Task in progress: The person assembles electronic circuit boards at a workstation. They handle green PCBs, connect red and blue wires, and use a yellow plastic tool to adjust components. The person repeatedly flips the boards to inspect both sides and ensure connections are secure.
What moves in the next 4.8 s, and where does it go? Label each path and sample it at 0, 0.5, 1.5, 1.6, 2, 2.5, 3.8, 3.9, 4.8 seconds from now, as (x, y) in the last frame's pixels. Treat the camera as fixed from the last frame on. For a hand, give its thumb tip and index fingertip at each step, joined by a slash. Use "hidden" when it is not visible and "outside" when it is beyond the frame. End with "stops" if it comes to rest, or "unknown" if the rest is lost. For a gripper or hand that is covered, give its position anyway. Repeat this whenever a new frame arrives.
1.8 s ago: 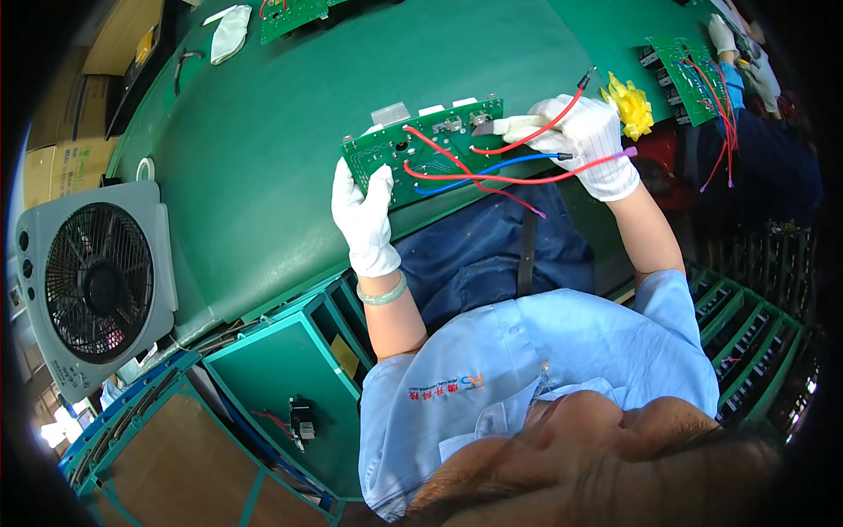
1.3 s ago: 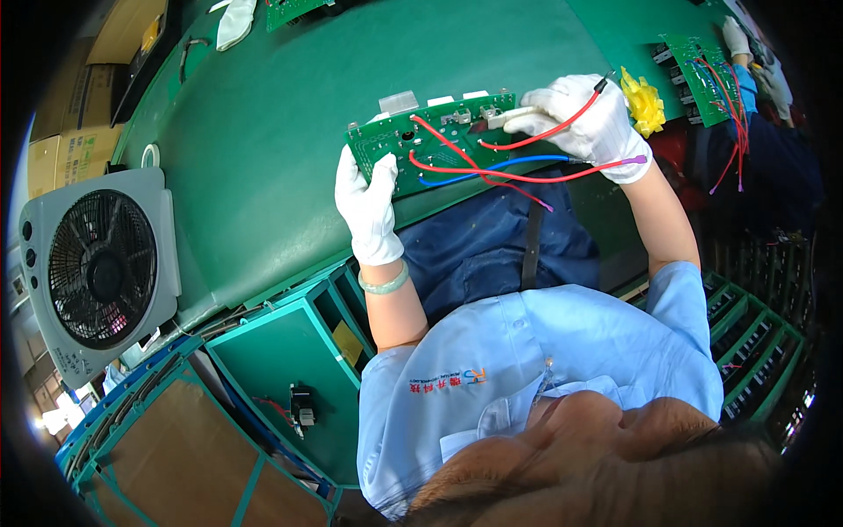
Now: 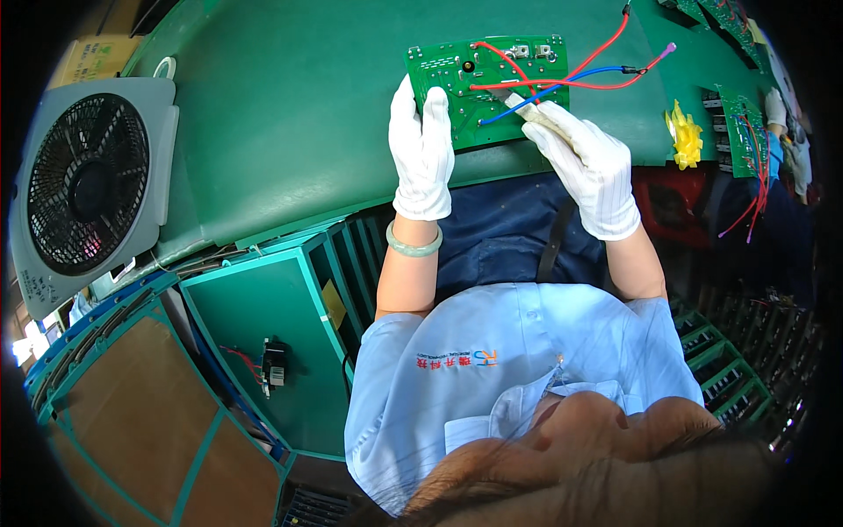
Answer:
flat blade with white taped handle: (524, 108) (520, 115) (526, 129) (531, 129) (503, 139) (506, 146) (651, 97) (656, 92) (574, 78)
left hand: (432, 91)/(421, 68) (441, 96)/(427, 74) (407, 97)/(427, 71) (406, 98)/(426, 71) (403, 97)/(423, 70) (403, 99)/(423, 69) (407, 107)/(421, 82) (405, 106)/(422, 81) (456, 103)/(434, 72)
right hand: (534, 138)/(542, 111) (543, 142)/(545, 110) (548, 152)/(541, 116) (551, 150)/(548, 117) (518, 156)/(520, 128) (522, 158)/(518, 134) (642, 105)/(638, 89) (647, 102)/(641, 85) (588, 94)/(583, 73)

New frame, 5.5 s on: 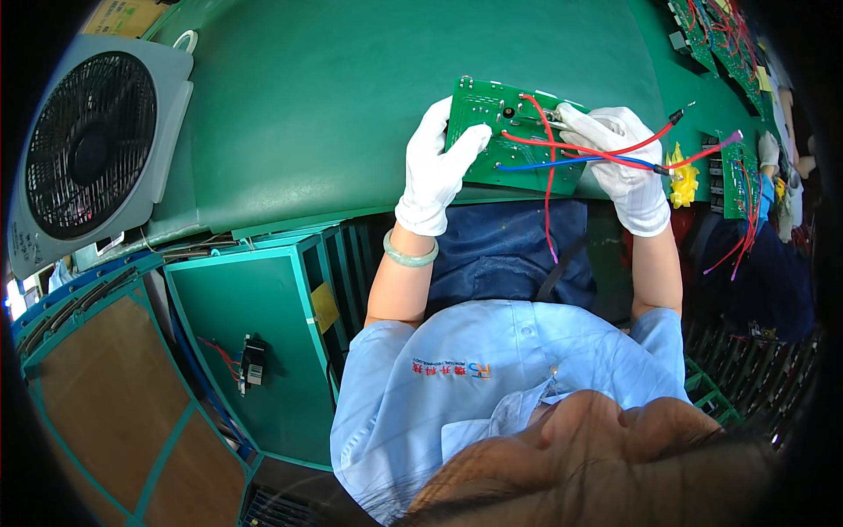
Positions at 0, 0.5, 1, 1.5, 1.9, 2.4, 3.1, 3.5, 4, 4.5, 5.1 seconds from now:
green circuit board with red and blue wires: (516, 140) (516, 139) (516, 138) (514, 139) (514, 138) (509, 138) (506, 121) (505, 115) (511, 138) stops
flat blade with white taped handle: (556, 125) (560, 125) (561, 129) (585, 135) (625, 153) (616, 150) (594, 184) (584, 184) (637, 126) (632, 157) (572, 224)
right hand: (575, 145)/(567, 110) (576, 143)/(567, 111) (573, 146)/(563, 115) (592, 147)/(594, 120) (626, 168)/(630, 146) (611, 168)/(616, 142) (583, 175)/(578, 171) (603, 187)/(599, 147) (650, 124)/(645, 108) (611, 199)/(618, 149) (590, 211)/(594, 164)

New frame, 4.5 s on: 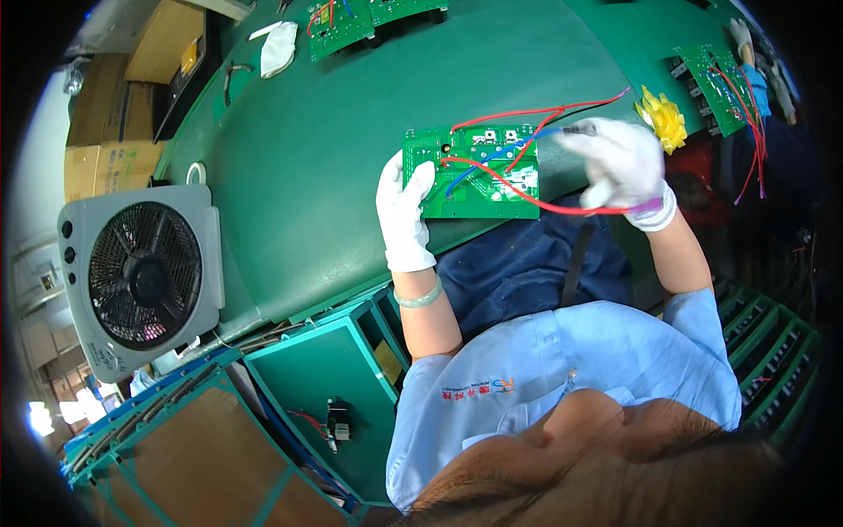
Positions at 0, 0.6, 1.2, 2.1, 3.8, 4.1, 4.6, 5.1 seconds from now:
green circuit board with red and blue wires: (472, 173) (472, 171) (478, 166) (485, 164) (496, 199) (511, 221) stops
flat blade with white taped handle: (580, 138) (556, 226) (524, 231) (526, 186) (561, 246) (563, 254) stops
left hand: (427, 166)/(415, 147) (422, 167)/(413, 147) (438, 162)/(428, 144) (427, 164)/(431, 144) (451, 207)/(432, 177) (471, 249)/(455, 204) (477, 253)/(450, 218) (477, 249)/(447, 212)
right hand: (575, 191)/(564, 137) (574, 205)/(552, 162) (536, 200)/(499, 160) (546, 159)/(510, 135) (568, 233)/(541, 185) (569, 236)/(544, 214) stops

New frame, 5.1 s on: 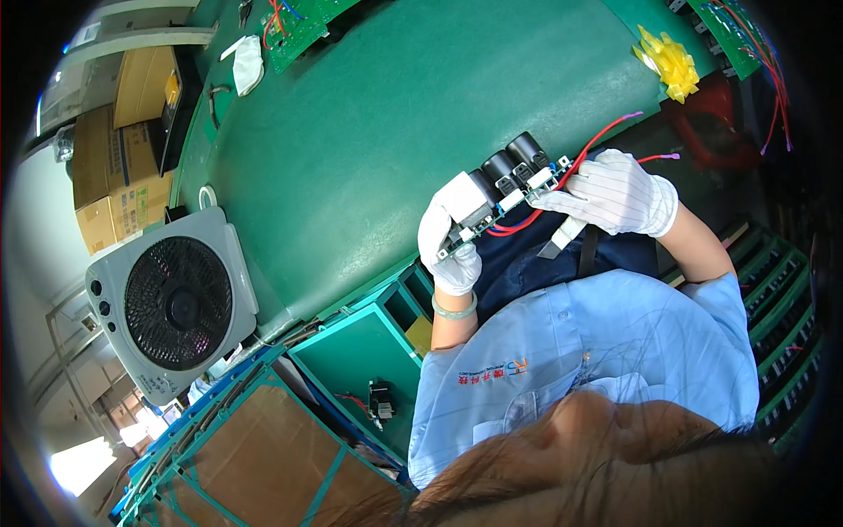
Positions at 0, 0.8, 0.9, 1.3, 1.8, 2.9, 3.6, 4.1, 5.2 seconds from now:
green circuit board with red and blue wires: (504, 199) (471, 176) (467, 170) (464, 165) (453, 148) (466, 141) (491, 161) (508, 182) (509, 187)
flat blade with white taped handle: (565, 235) (564, 206) (565, 190) (554, 158) (531, 148) (581, 117) (585, 177) (603, 193) (595, 204)
left hand: (472, 237)/(440, 199) (422, 206)/(395, 177) (419, 203)/(395, 174) (421, 194)/(398, 170) (407, 161)/(400, 147) (394, 152)/(397, 133) (451, 202)/(428, 173) (474, 224)/(423, 189) (471, 235)/(470, 216)
right hand: (573, 214)/(540, 194) (570, 191)/(541, 140) (574, 176)/(552, 127) (571, 130)/(555, 111) (541, 126)/(508, 105) (591, 109)/(569, 78) (576, 164)/(564, 145) (589, 179)/(584, 164) (584, 200)/(584, 179)

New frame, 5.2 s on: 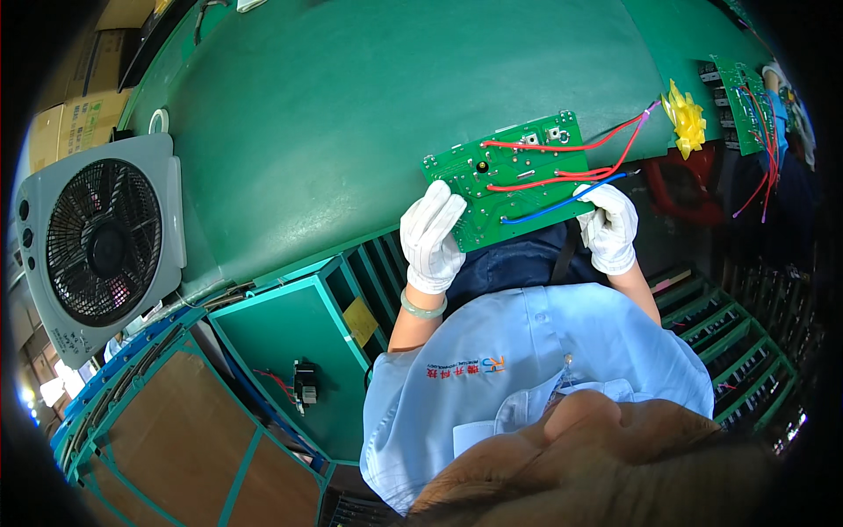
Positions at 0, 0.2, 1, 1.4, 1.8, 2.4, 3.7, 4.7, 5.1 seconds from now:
green circuit board with red and blue wires: (510, 180) (509, 183) (503, 182) (505, 177) (508, 173) (507, 166) (468, 111) (473, 115) (480, 118)
flat blade with white taped handle: (589, 219) (588, 222) (584, 231) (578, 228) (592, 211) hidden (565, 67) (569, 65) (580, 69)
left hand: (454, 221)/(462, 200) (456, 222)/(462, 203) (452, 220)/(449, 206) (451, 219)/(444, 200) (450, 214)/(445, 191) (443, 202)/(444, 178) (387, 128)/(389, 117) (393, 138)/(401, 126) (399, 139)/(405, 130)
right hand: (578, 213)/(585, 193) (576, 215)/(583, 195) (574, 212)/(579, 198) (588, 203)/(578, 192) (579, 195)/(581, 177) (586, 183)/(582, 163) (546, 74)/(528, 66) (549, 76)/(535, 74) (563, 77)/(539, 71)

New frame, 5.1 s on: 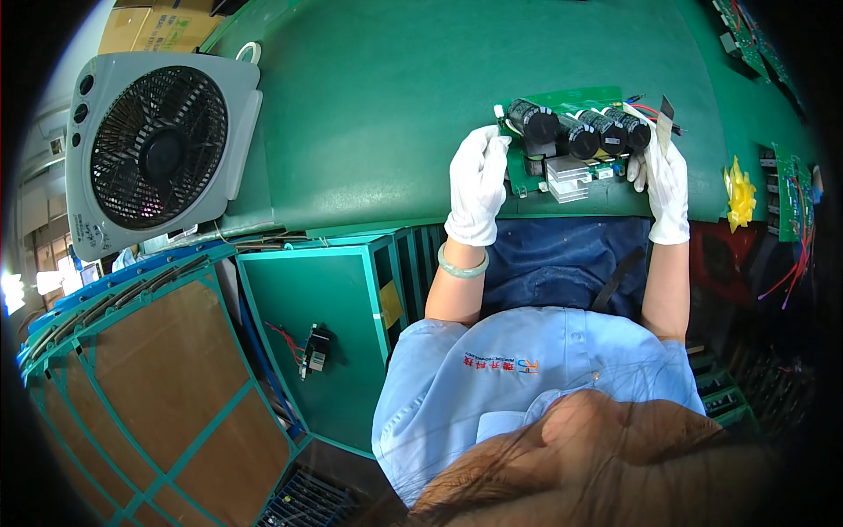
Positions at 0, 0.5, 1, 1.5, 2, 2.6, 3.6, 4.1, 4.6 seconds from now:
green circuit board with red and blue wires: (572, 144) (592, 162) (637, 214) (633, 221) (628, 217) (576, 162) (576, 155) (581, 155) (570, 157)
flat blade with white taped handle: (664, 126) (660, 139) (698, 195) (697, 203) (694, 205) (646, 151) (596, 121) (622, 84) (692, 178)
left hand: (499, 140)/(503, 133) (512, 152)/(520, 150) (604, 244)/(614, 236) (599, 255)/(605, 246) (573, 232)/(587, 227) (565, 177)/(521, 123) (576, 172)/(523, 121) (579, 177)/(521, 118) (568, 180)/(517, 121)
right hand: (649, 129)/(629, 119) (670, 153)/(645, 128) (684, 193)/(665, 161) (680, 198)/(665, 163) (674, 198)/(664, 167) (630, 165)/(639, 140) (612, 122)/(586, 100) (635, 101)/(621, 74) (694, 186)/(698, 165)

